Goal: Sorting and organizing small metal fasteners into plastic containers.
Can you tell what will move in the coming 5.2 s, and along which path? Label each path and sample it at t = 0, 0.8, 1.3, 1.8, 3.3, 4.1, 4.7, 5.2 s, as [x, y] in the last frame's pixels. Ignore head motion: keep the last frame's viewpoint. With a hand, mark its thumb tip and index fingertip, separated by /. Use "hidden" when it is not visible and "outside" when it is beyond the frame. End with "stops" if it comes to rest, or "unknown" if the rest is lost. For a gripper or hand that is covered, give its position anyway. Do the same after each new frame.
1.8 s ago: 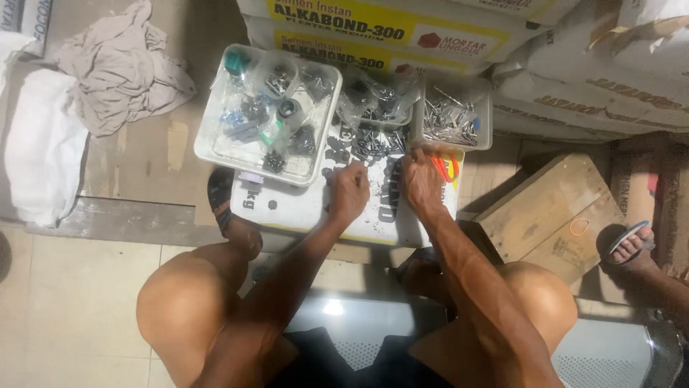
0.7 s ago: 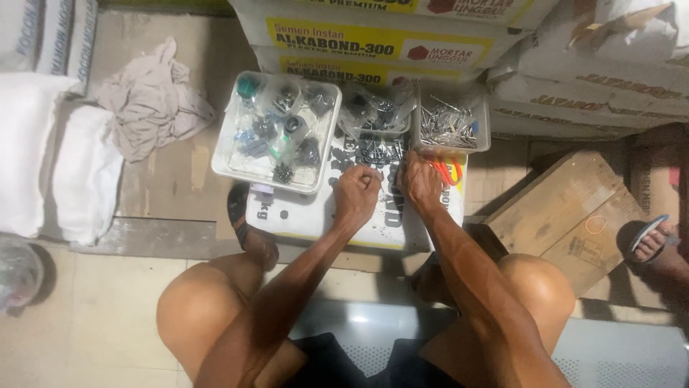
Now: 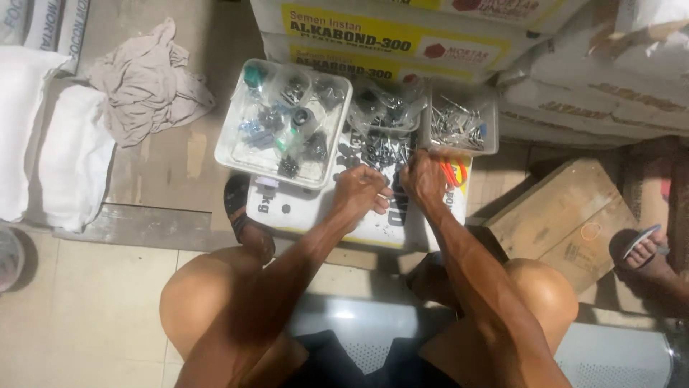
small metal fastener: hidden [415, 160] [408, 162] [391, 168] [396, 152] hidden hidden hidden
left hand: [380, 182]/[382, 180] [382, 171]/[384, 164] [383, 168]/[382, 160] [378, 172]/[380, 167] [397, 149]/[388, 150] [367, 192]/[368, 198] [375, 181]/[371, 180] [383, 170]/[384, 167]
right hand: [406, 167]/[411, 164] [410, 168]/[408, 161] [396, 166]/[395, 161] [393, 169]/[386, 168] [396, 165]/[396, 141] [413, 174]/[413, 164] [411, 178]/[413, 178] [405, 172]/[401, 169]

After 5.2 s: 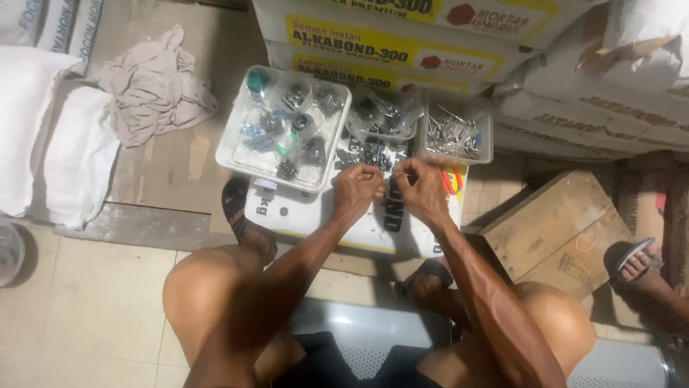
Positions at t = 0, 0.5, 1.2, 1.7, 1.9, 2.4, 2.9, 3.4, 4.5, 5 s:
small metal fastener: [394, 175] [382, 175] [392, 157] hidden hidden hidden hidden hidden hidden hidden
left hand: [377, 174]/[378, 171] [375, 172]/[372, 166] [384, 159]/[389, 154] [359, 182]/[360, 186] [359, 178]/[361, 185] [379, 175]/[380, 181] [383, 169]/[383, 163] [388, 174]/[391, 170] [367, 192]/[366, 197] [387, 186]/[393, 167]
right hand: [398, 176]/[394, 173] [391, 173]/[387, 171] [393, 169]/[395, 145] [397, 183]/[400, 171] [382, 184]/[380, 178] [403, 178]/[400, 169] [396, 182]/[398, 169] [394, 187]/[398, 177] [415, 183]/[414, 174] [411, 187]/[410, 181]

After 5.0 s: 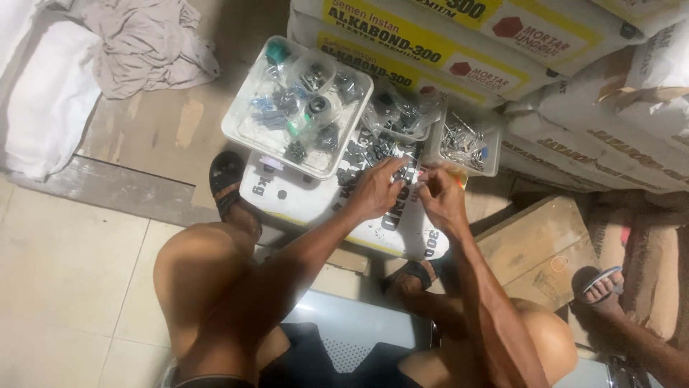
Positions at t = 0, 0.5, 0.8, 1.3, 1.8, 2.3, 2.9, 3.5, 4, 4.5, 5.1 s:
left hand: [398, 184]/[408, 166] [407, 173]/[407, 179] [410, 176]/[412, 166] [407, 181]/[399, 185] [365, 170]/[365, 181] [369, 169]/[372, 167] [402, 169]/[403, 175] [413, 167]/[413, 165] [410, 172]/[406, 174] [371, 172]/[370, 168] [373, 175]/[374, 177]
right hand: [418, 189]/[419, 182] [423, 168]/[422, 168] [422, 171]/[428, 172] [415, 177]/[419, 185] [406, 183]/[412, 177] [376, 178]/[380, 174] [420, 178]/[421, 169] [416, 173]/[420, 171] [414, 186]/[420, 183] [416, 191]/[421, 191] [393, 173]/[393, 165]

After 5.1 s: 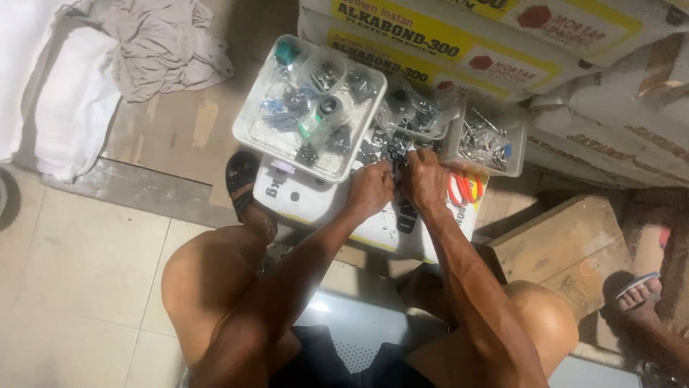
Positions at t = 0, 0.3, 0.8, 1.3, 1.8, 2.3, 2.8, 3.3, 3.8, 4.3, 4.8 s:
small metal fastener: hidden [418, 174] [428, 180] [432, 169] hidden hidden hidden hidden hidden hidden hidden
left hand: [388, 176]/[390, 178] [393, 178]/[411, 157] [413, 176]/[415, 186] [429, 166]/[429, 166] [395, 172]/[393, 177] [392, 180]/[392, 182] [413, 175]/[418, 182] [422, 166]/[415, 151] [389, 174]/[389, 178] [388, 182]/[390, 184] [387, 183]/[389, 185]
right hand: [410, 173]/[410, 165] [422, 180]/[420, 172] [434, 181]/[432, 177] [430, 173]/[433, 167] [438, 190]/[438, 184] [416, 180]/[418, 172] [444, 177]/[441, 168] [433, 173]/[435, 165] [434, 193]/[436, 187] [411, 175]/[417, 169] [415, 187]/[413, 177]

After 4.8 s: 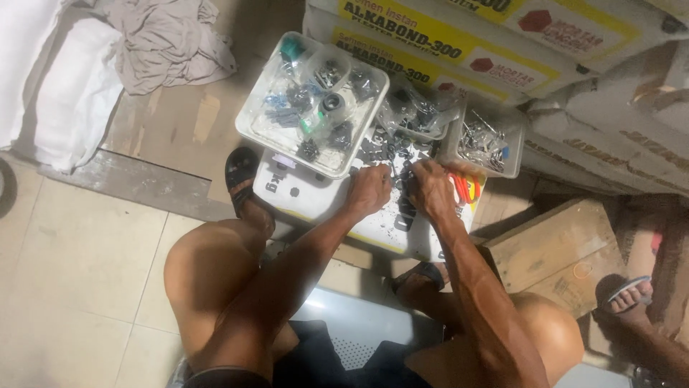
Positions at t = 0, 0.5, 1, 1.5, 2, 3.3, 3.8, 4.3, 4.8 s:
small metal fastener: hidden [402, 172] [411, 165] [418, 164] hidden hidden hidden hidden hidden
left hand: [384, 180]/[387, 182] [399, 175]/[407, 170] [400, 171]/[406, 177] [421, 165]/[407, 159] [393, 171]/[394, 177] [402, 173]/[405, 180] [389, 169]/[387, 176] [388, 178]/[389, 184] [392, 171]/[397, 160]
right hand: [412, 186]/[411, 175] [428, 180]/[429, 175] [422, 175]/[422, 163] [420, 178]/[420, 167] [437, 188]/[437, 183] [422, 180]/[421, 172] [423, 189]/[428, 187] [410, 163]/[409, 150] [414, 180]/[413, 174]

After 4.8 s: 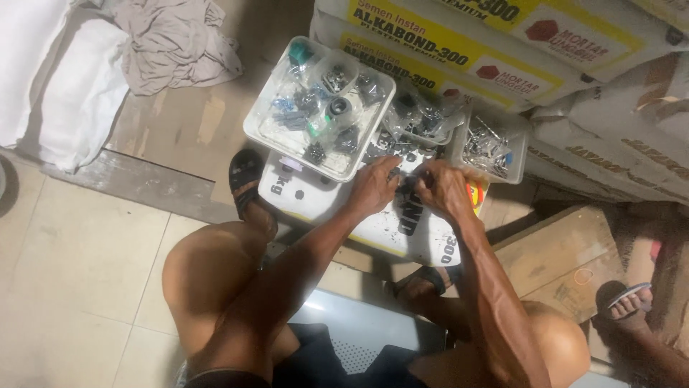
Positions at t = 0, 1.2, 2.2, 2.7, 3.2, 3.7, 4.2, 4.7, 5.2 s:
small metal fastener: hidden hidden hidden hidden hidden hidden [451, 183] [434, 170] [440, 159]
left hand: [397, 176]/[402, 164] [406, 187]/[405, 190] [406, 184]/[402, 187] [407, 177]/[403, 178] [391, 170]/[392, 177] [384, 182]/[386, 183] [428, 185]/[428, 189] [417, 173]/[414, 180] [433, 157]/[433, 159]
right hand: [418, 184]/[418, 179] [408, 200]/[413, 198] [415, 203]/[416, 202] [416, 191]/[418, 191] [427, 187]/[432, 176] [393, 168]/[396, 159] [472, 191]/[467, 172] [448, 179]/[445, 168] [440, 160]/[443, 158]

